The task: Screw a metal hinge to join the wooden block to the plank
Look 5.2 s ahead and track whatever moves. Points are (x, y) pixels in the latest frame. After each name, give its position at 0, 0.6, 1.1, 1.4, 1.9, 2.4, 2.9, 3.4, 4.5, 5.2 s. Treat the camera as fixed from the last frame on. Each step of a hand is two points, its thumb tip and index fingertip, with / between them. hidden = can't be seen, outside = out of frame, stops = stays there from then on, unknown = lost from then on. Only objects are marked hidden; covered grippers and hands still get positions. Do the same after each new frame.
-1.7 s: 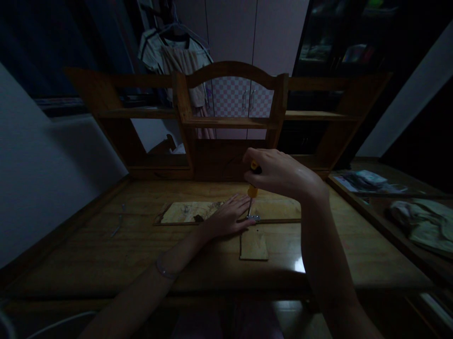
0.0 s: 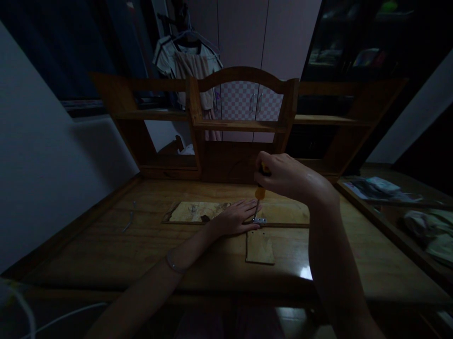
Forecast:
left hand: (258, 229)/(264, 208) (259, 229)/(264, 208) (259, 229)/(262, 206) (259, 230)/(256, 204) (260, 231)/(256, 204) (264, 228)/(256, 205) (263, 228)/(256, 204) (264, 229)/(261, 209) (262, 227)/(259, 217) (262, 226)/(257, 216)

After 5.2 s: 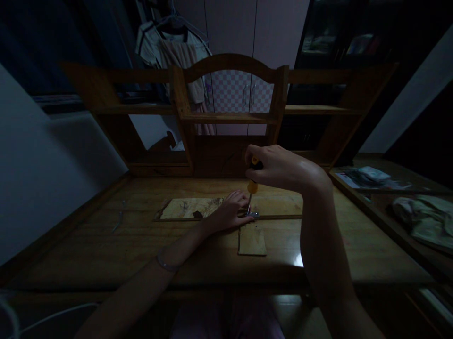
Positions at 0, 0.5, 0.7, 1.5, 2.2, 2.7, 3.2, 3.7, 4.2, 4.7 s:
left hand: (254, 220)/(250, 210) (255, 219)/(248, 210) (255, 219)/(248, 210) (255, 220)/(254, 207) (253, 222)/(258, 199) stops
right hand: (251, 171)/(250, 165) (251, 171)/(250, 165) (251, 171)/(249, 165) (250, 173)/(247, 169) (250, 173)/(246, 168) (247, 166)/(253, 160) (245, 164)/(255, 159) (244, 165)/(252, 157) (243, 165)/(252, 159) (245, 161)/(252, 160)

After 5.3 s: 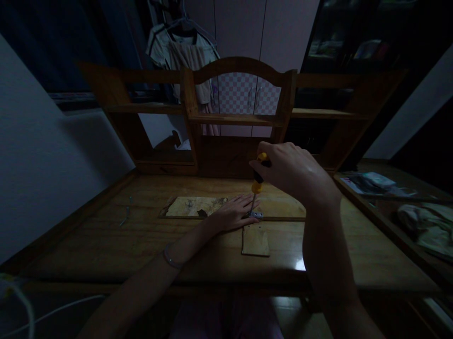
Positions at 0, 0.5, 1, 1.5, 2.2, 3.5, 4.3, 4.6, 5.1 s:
left hand: (257, 222)/(261, 202) (258, 222)/(260, 203) (260, 221)/(261, 209) (260, 219)/(260, 211) (259, 220)/(261, 210) (255, 220)/(261, 210) (256, 220)/(255, 211) stops

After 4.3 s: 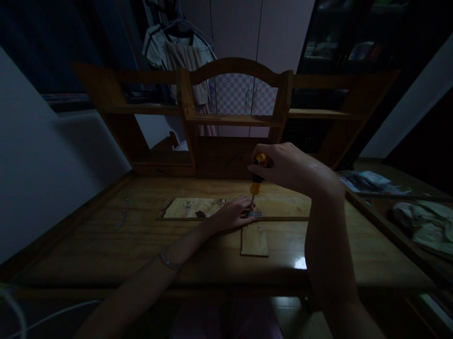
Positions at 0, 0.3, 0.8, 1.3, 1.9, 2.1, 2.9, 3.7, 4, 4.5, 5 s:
left hand: (255, 220)/(254, 211) (256, 220)/(254, 209) (257, 220)/(253, 211) (257, 219)/(252, 211) (254, 224)/(252, 208) (250, 223)/(251, 200) stops
right hand: (255, 167)/(257, 165) (259, 165)/(257, 162) (257, 167)/(255, 164) (257, 169)/(256, 164) (256, 172)/(255, 164) (255, 172)/(256, 165) (251, 162)/(257, 157) (249, 162)/(254, 156) (249, 164)/(250, 157) (250, 162)/(252, 156) (252, 160)/(252, 153)

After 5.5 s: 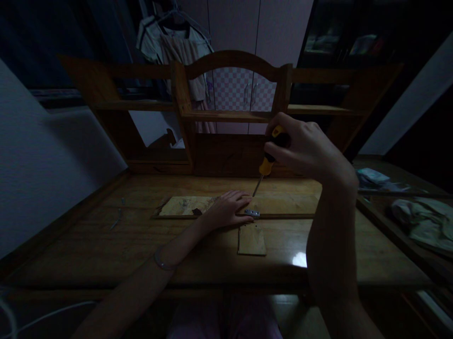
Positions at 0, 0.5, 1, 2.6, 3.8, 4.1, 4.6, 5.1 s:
yellow and black screwdriver: (267, 165) (274, 160) (277, 160) (295, 161) (282, 169) (283, 170) stops
left hand: (253, 221)/(252, 203) (254, 217)/(252, 212) (253, 216)/(256, 213) (199, 175)/(196, 172) (255, 210)/(257, 207) (255, 213)/(258, 211) (255, 212)/(258, 210) (257, 219)/(261, 205)
right hand: (269, 143)/(268, 135) (281, 139)/(276, 128) (283, 139)/(282, 130) (301, 140)/(300, 130) (283, 150)/(282, 142) (285, 150)/(284, 143) (285, 150)/(284, 142) (282, 153)/(281, 146)

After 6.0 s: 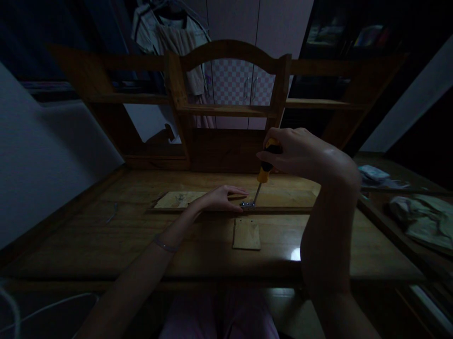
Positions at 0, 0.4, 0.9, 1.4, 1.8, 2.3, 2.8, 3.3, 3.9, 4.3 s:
yellow and black screwdriver: (264, 172) (255, 171) (253, 172) (248, 172) (247, 171) (248, 171) (264, 171) (263, 173) stops
right hand: (262, 155)/(269, 151) (253, 153)/(260, 147) (251, 152)/(261, 150) (240, 151)/(252, 148) (242, 153)/(250, 148) (241, 149)/(251, 146) (261, 149)/(271, 146) (258, 152)/(268, 148) (257, 153)/(268, 149) (259, 155)/(267, 152)

